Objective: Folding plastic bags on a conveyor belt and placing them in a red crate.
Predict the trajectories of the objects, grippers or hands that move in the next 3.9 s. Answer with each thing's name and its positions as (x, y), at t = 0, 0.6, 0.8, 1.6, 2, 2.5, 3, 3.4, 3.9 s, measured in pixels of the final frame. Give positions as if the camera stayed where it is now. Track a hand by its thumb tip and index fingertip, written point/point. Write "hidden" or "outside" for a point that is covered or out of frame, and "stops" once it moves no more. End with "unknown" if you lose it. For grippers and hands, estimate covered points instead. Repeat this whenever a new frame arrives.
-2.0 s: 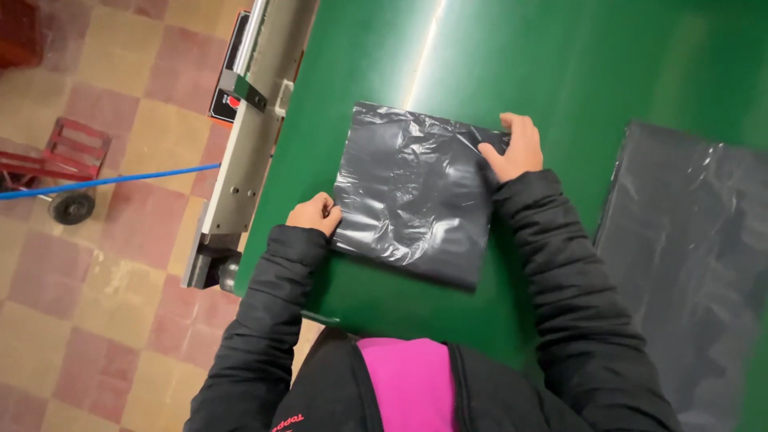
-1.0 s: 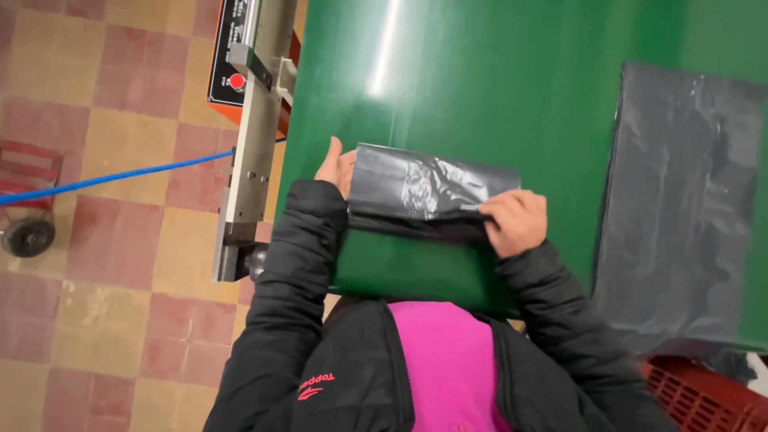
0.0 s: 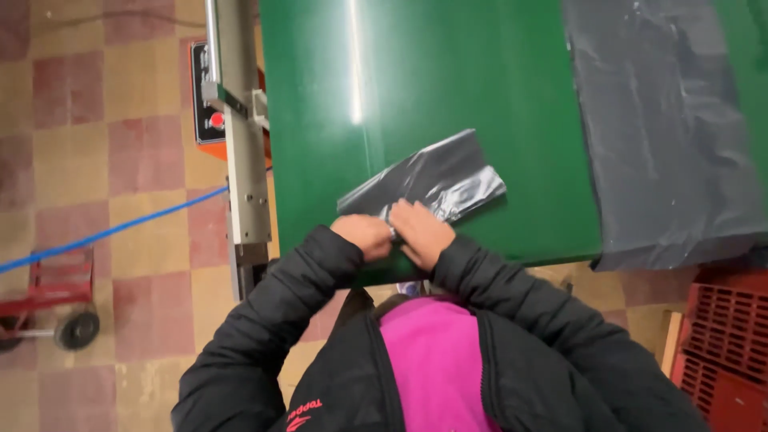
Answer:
black plastic bag: (422, 190) (461, 179) (465, 176) (410, 121) stops
black plastic bag: (666, 126) (666, 126) (666, 126) (569, 105) (561, 54) (557, 64) (568, 57) (596, 54) (591, 82)
left hand: (384, 237)/(379, 234) (436, 161)/(414, 171) (448, 155)/(422, 166) (622, 166)/(625, 157) outside outside (484, 15)/(531, 15) (562, 75)/(553, 41) (598, 87)/(583, 94)
right hand: (407, 244)/(396, 214) (481, 186)/(466, 189) (528, 217)/(510, 225) (701, 168)/(709, 153) outside outside outside (670, 52)/(664, 39) (597, 125)/(577, 115)

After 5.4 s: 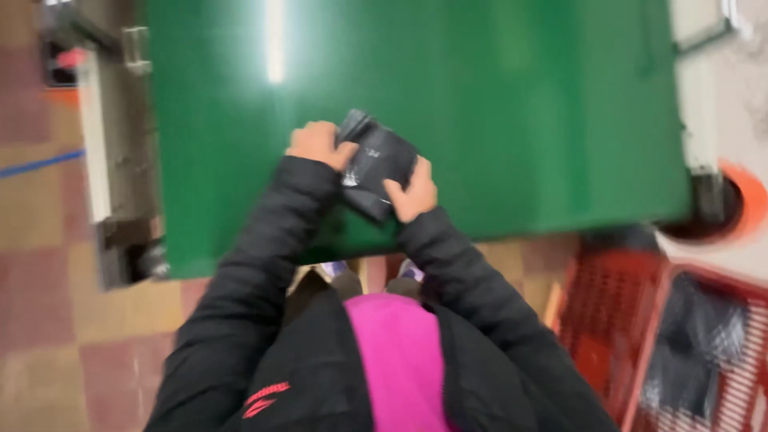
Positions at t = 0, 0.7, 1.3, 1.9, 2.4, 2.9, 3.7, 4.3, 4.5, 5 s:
black plastic bag: (374, 180) (598, 296) (665, 256) (684, 274) hidden hidden hidden hidden hidden hidden
black plastic bag: (379, 162) (468, 250) (587, 230) (595, 249) (666, 265) stops
black plastic bag: hidden hidden hidden (297, 48) (297, 48) (304, 94) (310, 12) (307, 14) (310, 13) (305, 30)
left hand: (353, 145)/(333, 137) (590, 277)/(634, 268) (619, 274)/(640, 267) (511, 243)/(524, 225) (306, 195)/(290, 186) (226, 186)/(238, 197) outside outside outside (205, 15)/(255, 17)
right hand: (387, 179)/(413, 151) (589, 305)/(619, 281) (674, 279)/(683, 280) (640, 247)/(670, 238) (691, 279)/(700, 274) (378, 201)/(375, 202) outside outside outside (358, 47)/(351, 38)

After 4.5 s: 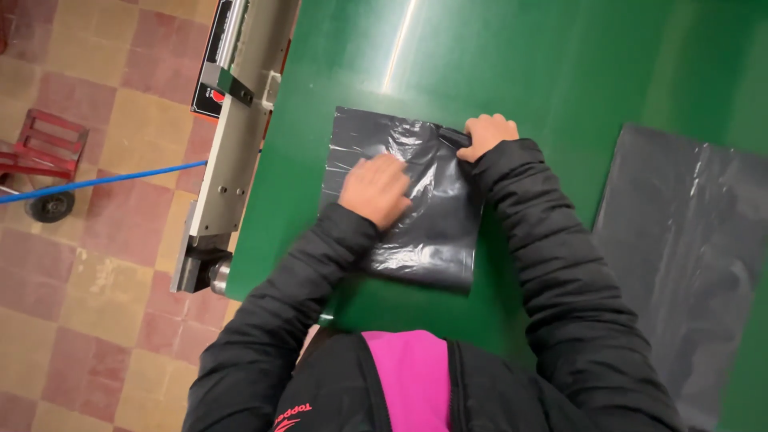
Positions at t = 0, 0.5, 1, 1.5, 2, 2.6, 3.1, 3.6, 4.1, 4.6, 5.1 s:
black plastic bag: (404, 198) (398, 233) (414, 261) (429, 294) (435, 280) (452, 249) stops
black plastic bag: (684, 270) (684, 270) (684, 270) (684, 270) (684, 270) (645, 231) (676, 228) (630, 225) (630, 203) (668, 233) (672, 270)
left hand: (402, 197)/(399, 174) (306, 183)/(350, 180) (354, 274)/(355, 263) (402, 304)/(404, 298) (403, 256)/(384, 257) (585, 343)/(606, 338) (642, 202)/(646, 198) (585, 151)/(565, 151) (628, 186)/(617, 181) (596, 183)/(584, 175) (621, 293)/(613, 285)
right hand: (462, 152)/(471, 136) (450, 267)/(446, 265) (458, 277)/(455, 276) (408, 325)/(400, 311) (453, 299)/(450, 294) (588, 359)/(600, 335) outside (728, 177)/(761, 150) (713, 154)/(728, 139) (736, 283)/(736, 272) (637, 313)/(645, 292)

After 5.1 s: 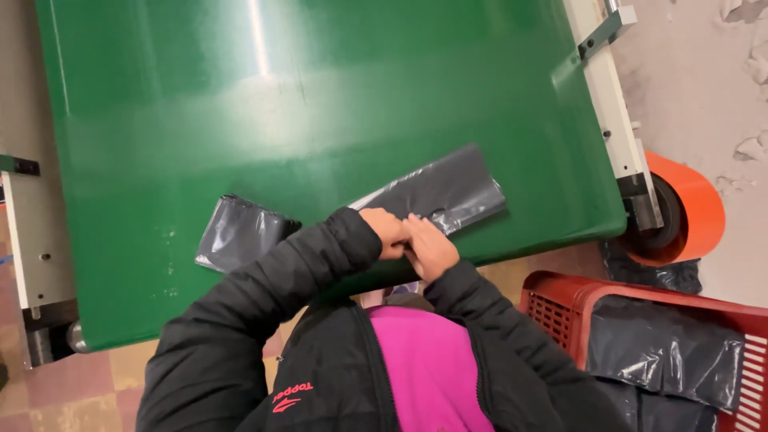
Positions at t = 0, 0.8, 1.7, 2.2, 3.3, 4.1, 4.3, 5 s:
black plastic bag: (244, 234) (244, 234) (285, 229) (444, 275) (569, 397) hidden hidden hidden
black plastic bag: (426, 202) (443, 191) (262, 207) (498, 281) (655, 431) hidden hidden hidden
black plastic bag: hidden hidden hidden hidden (219, 116) (219, 116) (226, 148) (235, 135)
left hand: (401, 235)/(398, 232) (428, 176)/(415, 169) (267, 201)/(245, 192) (434, 257)/(461, 243) (580, 397)/(599, 385) (185, 281)/(166, 275) (155, 267)/(160, 271) (94, 145)/(118, 134)
right hand: (413, 247)/(405, 225) (461, 219)/(467, 225) (293, 216)/(315, 176) (458, 281)/(477, 244) (579, 406)/(591, 424) (293, 286)/(308, 273) (304, 258)/(303, 256) (315, 116)/(304, 119)

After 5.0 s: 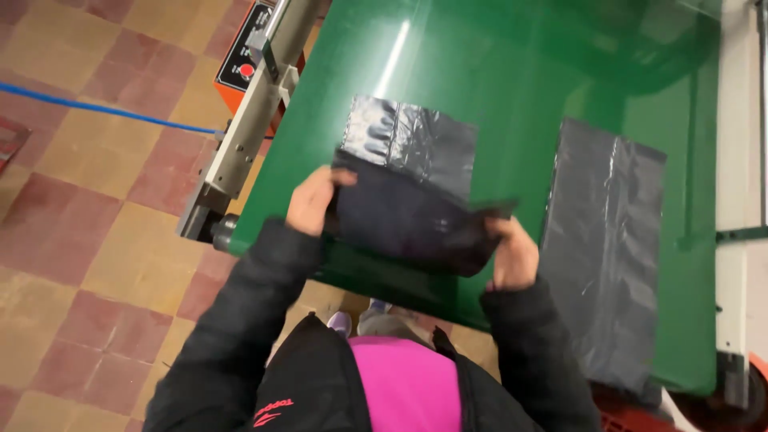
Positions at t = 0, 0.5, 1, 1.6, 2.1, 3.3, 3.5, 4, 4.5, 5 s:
black plastic bag: (410, 198) (404, 198) (409, 209) (390, 237) (389, 271) (490, 218) stops
black plastic bag: (604, 252) (604, 252) (604, 252) (604, 252) (604, 252) (604, 252) (607, 267) (591, 270) (567, 241) (580, 234)
left hand: (330, 184)/(348, 180) (367, 161)/(361, 141) (396, 184)/(387, 153) (319, 206)/(324, 192) (335, 289)/(335, 286) (569, 373)/(601, 363) (596, 381)/(610, 377) (614, 254)/(616, 250) (554, 174)/(539, 170) (564, 186)/(578, 201)
right hand: (503, 224)/(488, 220) (466, 167)/(474, 161) (456, 168)/(460, 156) (431, 270)/(429, 267) (384, 313)/(379, 287) (542, 385)/(549, 363) (568, 403)/(577, 382) (696, 311)/(699, 293) (657, 207)/(680, 192) (683, 207)/(687, 202)

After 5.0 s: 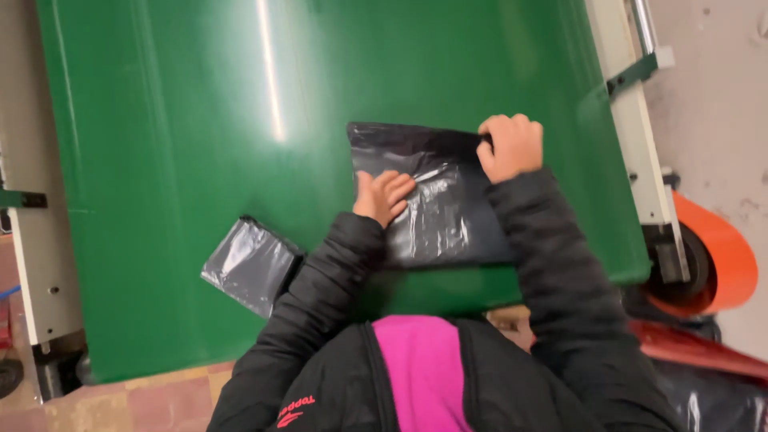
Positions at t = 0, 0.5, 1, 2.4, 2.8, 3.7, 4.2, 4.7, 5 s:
black plastic bag: (251, 265) (251, 265) (251, 265) (266, 244) (280, 244) (642, 390) (608, 351) hidden hidden
black plastic bag: (432, 196) (444, 215) (445, 237) (293, 217) (298, 223) (635, 371) (600, 336) (599, 376) (599, 376)
left hand: (363, 170)/(400, 170) (387, 238)/(362, 208) (421, 285)/(415, 276) (242, 205)/(230, 204) (268, 208)/(248, 200) (638, 414)/(693, 424) (574, 354)/(634, 361) (542, 389)/(578, 381) (305, 339)/(299, 311)
right hand: (485, 144)/(484, 137) (502, 246)/(499, 241) (430, 289)/(419, 271) (304, 243)/(315, 219) (299, 239)/(318, 210) (644, 411)/(669, 411) (592, 385)/(602, 378) (547, 405)/(570, 387) (341, 350)/(349, 321)

